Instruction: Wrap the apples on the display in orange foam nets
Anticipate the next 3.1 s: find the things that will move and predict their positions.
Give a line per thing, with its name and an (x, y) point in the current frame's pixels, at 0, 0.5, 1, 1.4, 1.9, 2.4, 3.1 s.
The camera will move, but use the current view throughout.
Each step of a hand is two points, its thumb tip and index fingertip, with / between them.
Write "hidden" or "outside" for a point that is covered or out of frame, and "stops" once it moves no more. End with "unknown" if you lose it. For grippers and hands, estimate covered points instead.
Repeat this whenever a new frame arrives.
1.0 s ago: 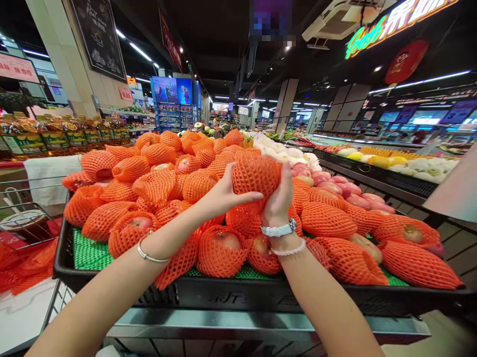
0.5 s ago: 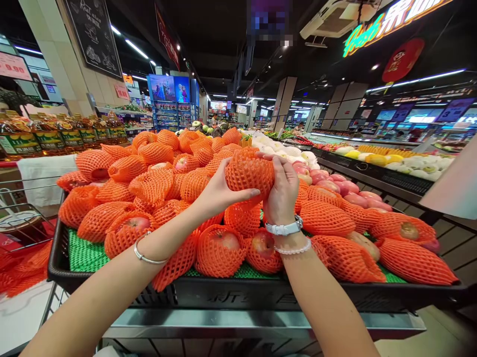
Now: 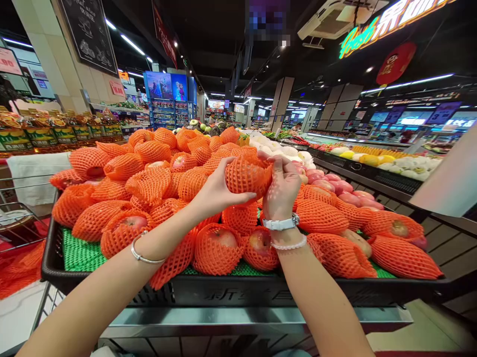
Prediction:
apple wrapped in orange foam net: (248, 178) (248, 175) (253, 178) (241, 171) (240, 183) (258, 162) (346, 188)
left hand: (258, 196)/(240, 162) (255, 195)/(242, 159) (256, 201)/(247, 158) (245, 192)/(236, 156) (239, 199)/(243, 168) (247, 191)/(238, 134) (234, 183)/(237, 169)
right hand: (278, 156)/(270, 161) (284, 162)/(257, 155) (274, 165)/(248, 161) (265, 161)/(256, 148) (239, 171)/(239, 151) (262, 161)/(268, 142) (342, 182)/(351, 179)

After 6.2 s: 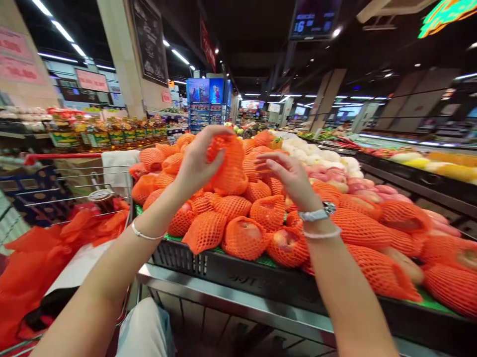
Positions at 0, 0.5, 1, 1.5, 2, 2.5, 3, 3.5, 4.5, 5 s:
orange foam net: (227, 165) (268, 173) (284, 174) (285, 173) (273, 163) (269, 169) (271, 174) (268, 168) (256, 158) (255, 160)
red apple: hidden hidden hidden hidden hidden hidden hidden hidden (366, 184) (372, 171)
left hand: (226, 151)/(232, 135) (274, 162)/(273, 145) (274, 161)/(266, 170) (279, 183)/(280, 179) (265, 153)/(269, 158) (274, 175)/(272, 170) (285, 187)/(283, 175) (284, 180)/(281, 162) (268, 166)/(257, 158) (269, 165)/(257, 157)
right hand: (266, 162)/(257, 160) (274, 168)/(275, 156) (317, 169)/(312, 157) (300, 163)/(311, 157) (294, 163)/(295, 169) (276, 170)/(277, 155) (270, 176)/(275, 156) (276, 175)/(276, 153) (360, 170)/(359, 168) unknown

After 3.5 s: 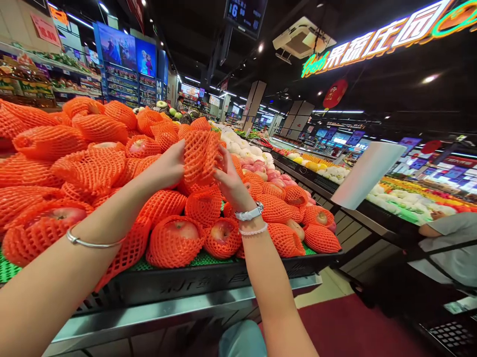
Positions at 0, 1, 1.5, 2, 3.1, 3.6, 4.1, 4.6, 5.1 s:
orange foam net: (201, 158) (187, 145) (186, 148) (193, 153) (202, 157) (201, 158) (196, 153) (208, 157) (202, 157)
red apple: hidden (277, 175) (280, 165) (284, 153) (225, 152) (208, 158) (199, 153) (209, 157) (203, 157)
left hand: (218, 172)/(215, 152) (201, 156)/(189, 146) (202, 155)/(189, 145) (206, 160)/(197, 149) (204, 172)/(212, 165) (208, 169)/(213, 163) (194, 171)/(191, 168) unknown
right hand: (209, 167)/(211, 143) (274, 164)/(273, 163) unknown

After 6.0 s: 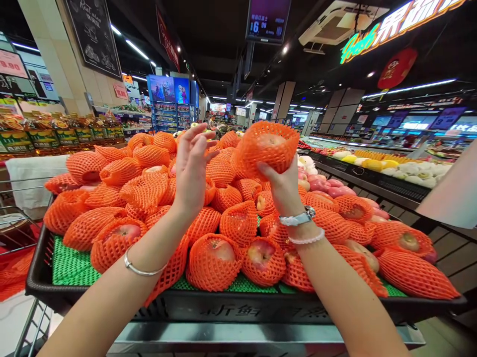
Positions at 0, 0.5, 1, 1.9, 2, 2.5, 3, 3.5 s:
orange foam net: (266, 150) (246, 166) (242, 175) (246, 166) (245, 169) (247, 184) (238, 168) (235, 172)
red apple: (268, 148) (247, 165) (241, 178) (245, 166) (244, 169) (247, 184) (237, 168) (235, 172)
left hand: (213, 143)/(215, 132) (250, 176)/(234, 150) (227, 169)/(249, 159) (258, 186)/(232, 146) (258, 191)/(232, 147) (261, 209)/(231, 155) (253, 179)/(236, 153) (237, 161)/(239, 157)
right hand: (255, 164)/(277, 138) (253, 161)/(241, 161) (252, 161)/(233, 167) (257, 164)/(243, 151) (265, 158)/(240, 153) (253, 165)/(246, 160) (276, 152)/(255, 138) (236, 178)/(246, 148)

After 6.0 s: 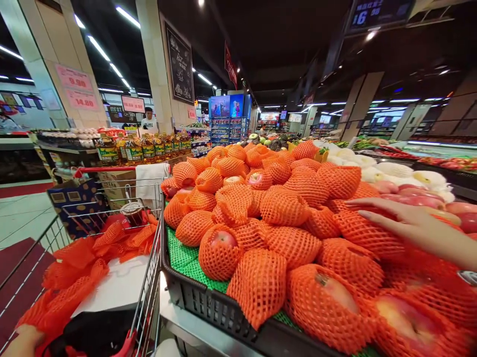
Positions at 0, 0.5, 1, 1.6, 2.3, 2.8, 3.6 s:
orange foam net: hidden hidden (171, 159) (403, 169) (402, 192) (403, 189) (410, 204)
right hand: (356, 214)/(342, 206) (363, 213)/(345, 206) (383, 207)/(360, 199) (451, 194)/(441, 157) (434, 185)/(412, 181) (440, 184)/(471, 181) (433, 229)/(410, 157)

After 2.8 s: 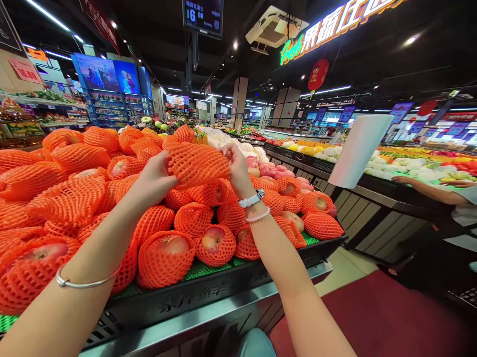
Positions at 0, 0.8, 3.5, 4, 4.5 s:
orange foam net: (196, 165) (187, 175) hidden hidden (179, 166)
red-yellow apple: (332, 210) hidden (342, 202) (351, 201) (300, 151)
left hand: (179, 179)/(186, 166) (200, 177)/(193, 170) unknown
right hand: (211, 159)/(223, 155) (189, 188)/(185, 142) (331, 203)/(351, 200) (343, 199)/(366, 199) (315, 155)/(295, 147)

